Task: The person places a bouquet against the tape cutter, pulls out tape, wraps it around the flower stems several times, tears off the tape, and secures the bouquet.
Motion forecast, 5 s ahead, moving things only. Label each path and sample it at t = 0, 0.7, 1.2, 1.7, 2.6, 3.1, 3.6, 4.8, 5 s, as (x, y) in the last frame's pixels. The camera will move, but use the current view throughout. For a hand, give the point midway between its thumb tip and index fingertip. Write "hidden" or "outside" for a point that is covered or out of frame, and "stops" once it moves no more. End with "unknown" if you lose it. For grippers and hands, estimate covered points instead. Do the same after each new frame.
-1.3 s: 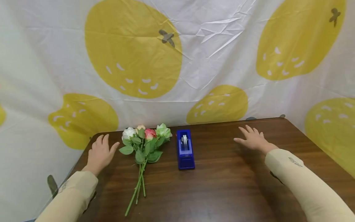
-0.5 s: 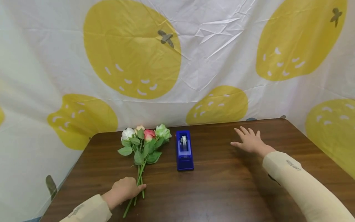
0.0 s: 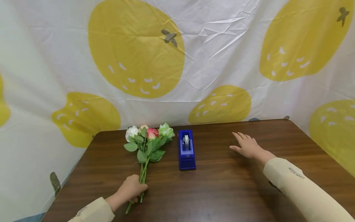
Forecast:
bouquet of artificial roses: (147, 150) (146, 148) (146, 148) (140, 145) (148, 128) (179, 116) (205, 132) (225, 174) (225, 174)
left hand: (142, 183) (145, 174) (146, 173) (142, 168) (146, 157) (156, 152) (167, 155) (185, 175) (185, 174)
right hand: (225, 137) (227, 140) (226, 141) (226, 142) (230, 141) (241, 129) (244, 112) (190, 123) (188, 125)

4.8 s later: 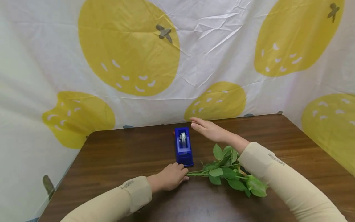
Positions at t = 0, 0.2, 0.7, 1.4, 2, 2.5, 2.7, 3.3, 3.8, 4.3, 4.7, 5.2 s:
bouquet of artificial roses: (223, 171) (223, 171) (217, 173) (217, 173) (217, 173) (217, 173) (217, 173) (217, 173) (217, 173) (217, 173) (217, 173) (228, 164)
left hand: (183, 173) (183, 172) (180, 171) (178, 148) (178, 151) (178, 151) (178, 151) (178, 151) (178, 150) (176, 148) (178, 164) (182, 174)
right hand: (187, 120) (185, 122) (184, 132) (184, 147) (185, 148) (182, 144) (180, 143) (180, 145) (185, 157) (189, 167) (190, 171) (192, 170)

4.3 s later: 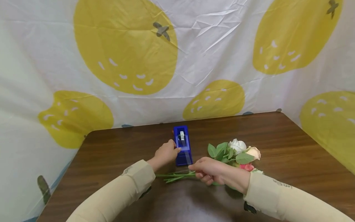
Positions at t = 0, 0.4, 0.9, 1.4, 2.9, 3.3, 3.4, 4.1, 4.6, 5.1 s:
bouquet of artificial roses: (226, 162) (226, 162) (226, 163) (226, 160) (224, 153) (230, 151) (228, 154) (222, 161) (222, 159) (222, 157)
left hand: (175, 147) (177, 162) (181, 173) (183, 172) (187, 167) (186, 168) (186, 168) (184, 166) (187, 166) (187, 163)
right hand: (187, 166) (189, 170) (191, 168) (191, 168) (189, 182) (190, 158) (192, 159) (195, 166) stops

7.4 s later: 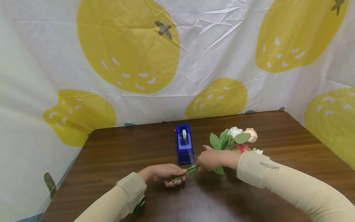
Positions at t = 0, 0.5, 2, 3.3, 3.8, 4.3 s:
bouquet of artificial roses: (223, 150) (224, 149) (221, 160) (226, 151) stops
left hand: (181, 171) (183, 171) (179, 161) stops
right hand: (198, 166) (198, 164) (196, 162) (198, 155) stops

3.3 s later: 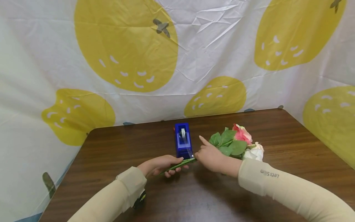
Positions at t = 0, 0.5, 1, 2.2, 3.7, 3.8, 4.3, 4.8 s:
right hand: (197, 154) (197, 152) (196, 151) (191, 153) (193, 150) (193, 150) (190, 153) (190, 154)

